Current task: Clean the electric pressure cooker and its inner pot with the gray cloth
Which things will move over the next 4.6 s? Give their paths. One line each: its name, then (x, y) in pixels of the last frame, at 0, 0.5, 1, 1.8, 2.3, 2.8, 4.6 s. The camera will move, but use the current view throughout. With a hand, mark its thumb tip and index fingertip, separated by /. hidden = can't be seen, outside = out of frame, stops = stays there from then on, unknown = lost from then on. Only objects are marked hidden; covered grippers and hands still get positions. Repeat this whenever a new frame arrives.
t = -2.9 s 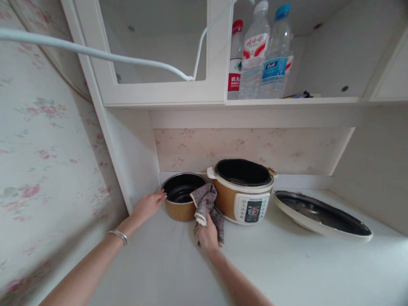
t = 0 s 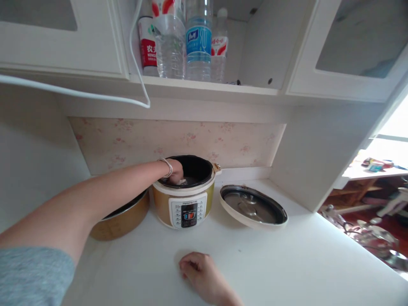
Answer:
gray cloth: hidden (188, 173) (197, 176) (181, 181) (189, 179) (178, 180) (182, 180)
right hand: (185, 267)/(182, 279) (185, 266)/(185, 280) (184, 268)/(179, 276) (182, 267)/(180, 282) (183, 268)/(174, 276) (182, 272)/(172, 280) (183, 274)/(173, 284)

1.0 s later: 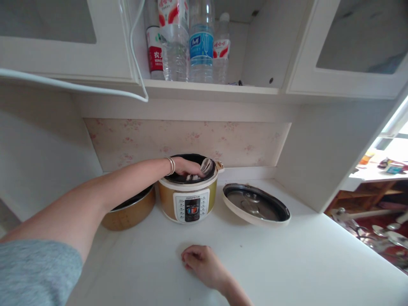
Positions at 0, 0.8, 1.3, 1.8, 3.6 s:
gray cloth: (200, 172) (186, 177) (193, 175) (183, 175) (186, 175)
left hand: (205, 177)/(206, 177) (183, 178)/(188, 177) (197, 169)/(199, 171) (192, 181)/(195, 178) (199, 161)/(199, 161)

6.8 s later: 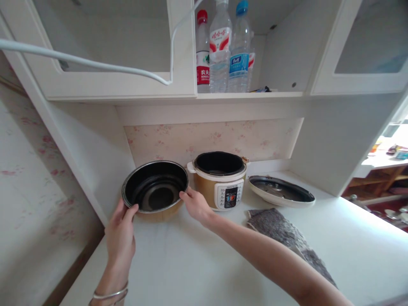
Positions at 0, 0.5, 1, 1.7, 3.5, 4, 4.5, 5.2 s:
gold inner pot with black interior: (156, 190) (201, 140) (223, 150) (220, 163) (219, 163) (219, 163) (219, 163) hidden
white pressure cooker lid: (281, 191) (281, 191) (281, 191) (281, 191) (285, 192) (282, 184) (279, 177) hidden
right hand: (182, 193)/(181, 198) (230, 150)/(222, 148) (246, 149)/(242, 155) unknown

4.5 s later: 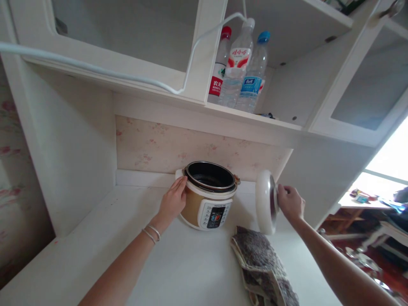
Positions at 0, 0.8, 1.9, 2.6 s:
white pressure cooker lid: (266, 202) hidden (202, 171) hidden
left hand: (181, 191)/(188, 177) (175, 190)/(179, 174) stops

